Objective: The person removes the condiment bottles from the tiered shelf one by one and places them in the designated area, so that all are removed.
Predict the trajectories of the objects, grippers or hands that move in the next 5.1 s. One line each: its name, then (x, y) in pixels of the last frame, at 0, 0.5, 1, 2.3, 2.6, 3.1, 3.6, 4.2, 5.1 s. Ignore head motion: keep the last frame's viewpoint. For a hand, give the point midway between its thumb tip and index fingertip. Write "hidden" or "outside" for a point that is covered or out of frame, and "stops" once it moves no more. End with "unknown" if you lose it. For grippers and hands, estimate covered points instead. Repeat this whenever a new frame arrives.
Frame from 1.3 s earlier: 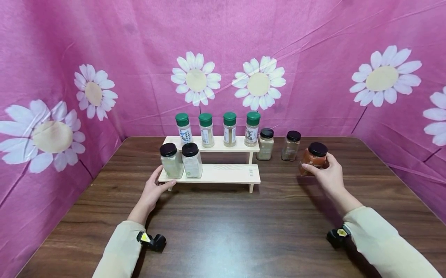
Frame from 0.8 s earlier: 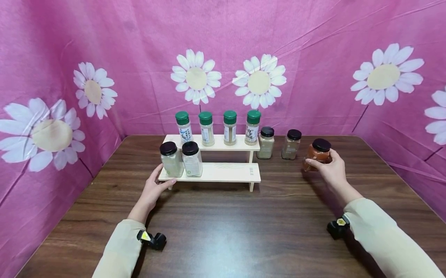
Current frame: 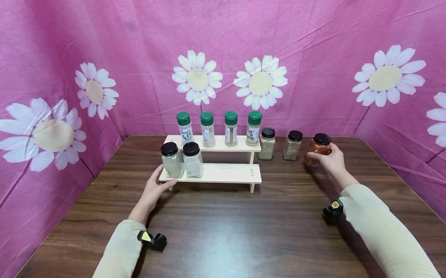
right hand: (321, 150) (323, 148) (324, 147) (326, 143) (328, 144) (330, 148) (335, 152) (326, 157) (282, 162)

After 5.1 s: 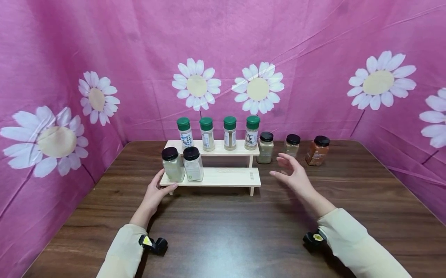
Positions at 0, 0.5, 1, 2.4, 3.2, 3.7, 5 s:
black-lidded spice jar with white label: (193, 164) (193, 164) (193, 164) (193, 163) (193, 163) (193, 164) (205, 172)
right hand: (281, 164) (249, 166) (225, 164) (196, 165) (193, 164) (192, 164) (204, 173)

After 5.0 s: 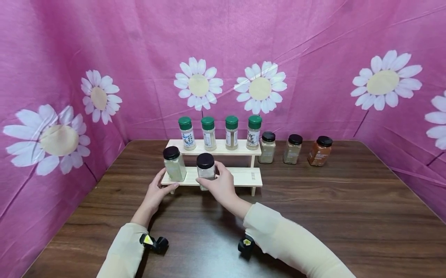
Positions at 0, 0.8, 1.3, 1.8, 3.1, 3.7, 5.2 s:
black-lidded spice jar with white label: (206, 171) (229, 170) (249, 170) (265, 168) (273, 158) (271, 160) (271, 164)
right hand: (205, 172) (228, 172) (249, 171) (267, 169) (275, 159) (273, 161) (273, 166)

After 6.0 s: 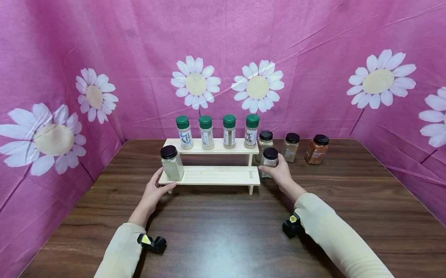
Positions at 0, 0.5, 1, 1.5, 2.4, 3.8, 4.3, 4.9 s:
right hand: (271, 161) (273, 153) (273, 148) (273, 145) (262, 141) (212, 151) (193, 159) (181, 160)

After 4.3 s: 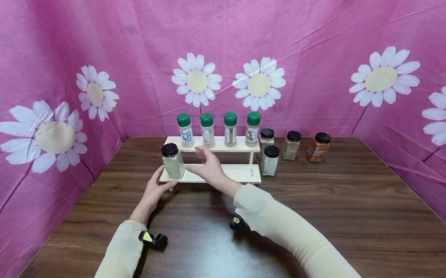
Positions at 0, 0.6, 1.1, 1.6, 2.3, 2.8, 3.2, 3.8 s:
black-lidded jar of pale green spice: (173, 161) (173, 161) (173, 161) (173, 161) (173, 162) (178, 161) (184, 162) (209, 162)
right hand: (194, 157) (182, 158) (176, 160) (173, 160) (174, 159) (179, 158) (186, 159) (212, 160)

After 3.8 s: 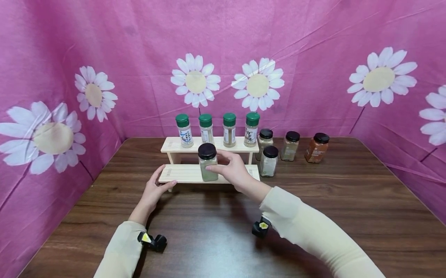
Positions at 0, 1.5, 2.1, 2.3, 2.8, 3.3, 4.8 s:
black-lidded jar of pale green spice: (208, 162) (265, 169) (289, 167) (293, 166) (297, 164) (299, 162) (295, 162)
right hand: (211, 160) (272, 168) (299, 167) (304, 166) (307, 163) (308, 161) (305, 160)

